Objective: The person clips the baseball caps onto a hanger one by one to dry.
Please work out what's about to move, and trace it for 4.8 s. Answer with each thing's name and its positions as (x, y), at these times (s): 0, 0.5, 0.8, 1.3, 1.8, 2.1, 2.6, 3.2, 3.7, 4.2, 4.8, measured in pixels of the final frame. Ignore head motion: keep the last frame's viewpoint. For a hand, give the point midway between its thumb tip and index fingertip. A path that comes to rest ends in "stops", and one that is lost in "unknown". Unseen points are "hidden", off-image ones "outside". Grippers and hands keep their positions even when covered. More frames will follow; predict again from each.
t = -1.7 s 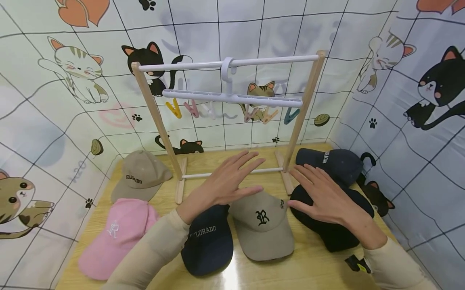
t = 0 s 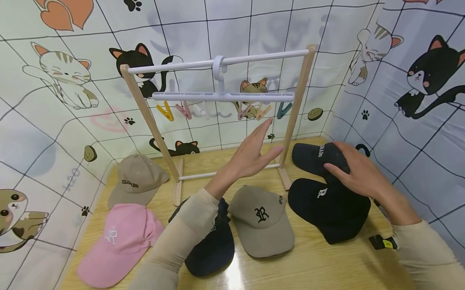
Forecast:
navy Colorado baseball cap: (322, 160) (322, 160) (322, 160) (322, 160) (327, 160) (327, 160) (325, 160) (324, 159) (323, 158) (324, 158) (332, 156)
left hand: (280, 132) (287, 124) (286, 121) (287, 117) (289, 110) (290, 107) (296, 108) (298, 118) (297, 120) (293, 123) (291, 124)
right hand: (332, 153) (351, 149) (356, 152) (357, 155) (359, 156) (360, 155) (359, 151) (350, 149) (346, 144) (344, 138) (341, 130)

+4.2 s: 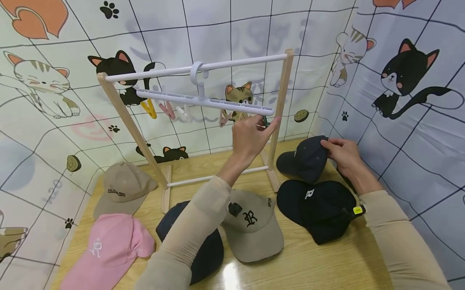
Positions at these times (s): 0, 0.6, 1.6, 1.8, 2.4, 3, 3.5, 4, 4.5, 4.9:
navy Colorado baseball cap: (305, 160) (312, 158) (302, 156) (299, 158) (285, 165) (277, 170) (270, 169) (267, 168) stops
left hand: (275, 125) (274, 126) (269, 127) (269, 127) (267, 128) (268, 126) stops
right hand: (327, 138) (324, 131) (318, 128) (315, 130) (295, 139) (281, 143) (274, 144) (270, 143) stops

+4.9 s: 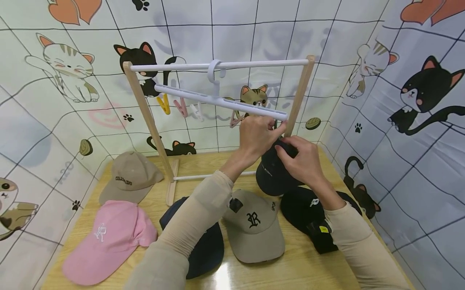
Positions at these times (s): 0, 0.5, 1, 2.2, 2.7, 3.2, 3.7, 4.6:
white hanger with colorful clips: (218, 101) (217, 102) (217, 102) (218, 102) (218, 102) (217, 101) (216, 102) (228, 95)
left hand: (281, 128) (280, 128) (279, 128) (280, 130) (279, 131) (282, 130) (279, 129) (260, 143)

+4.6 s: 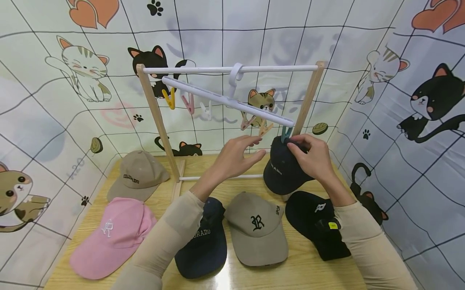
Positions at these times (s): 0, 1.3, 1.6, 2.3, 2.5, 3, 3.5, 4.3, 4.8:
black baseball cap with white R: (315, 219) (315, 219) (315, 219) (315, 219) (315, 219) (315, 219) (315, 219) (332, 221) (332, 218)
white hanger with colorful clips: (228, 101) (228, 101) (228, 101) (228, 101) (228, 101) (228, 101) (228, 101) (237, 97) (237, 97)
left hand: (267, 146) (265, 167) (265, 169) (264, 159) (264, 152) (268, 138) (272, 131) stops
right hand: (293, 142) (299, 153) (309, 160) (335, 183) (343, 188) (355, 197) (363, 207) (364, 223) (359, 216)

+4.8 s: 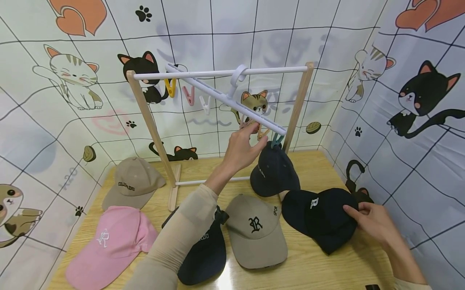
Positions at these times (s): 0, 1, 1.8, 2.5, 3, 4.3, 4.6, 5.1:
black baseball cap with white R: (321, 217) (332, 197) (344, 182) (318, 190) (288, 187) (275, 181) (273, 178) (271, 178)
right hand: (354, 213) (351, 174) (377, 158) (349, 161) (304, 160) (285, 154) (281, 149) (274, 149)

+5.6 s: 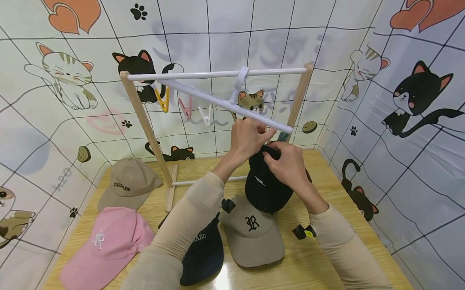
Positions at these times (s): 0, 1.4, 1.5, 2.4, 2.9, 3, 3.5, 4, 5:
black baseball cap with white R: (267, 179) (267, 179) (267, 179) (265, 177) (264, 175) (265, 176) (265, 174) (265, 172) (262, 168)

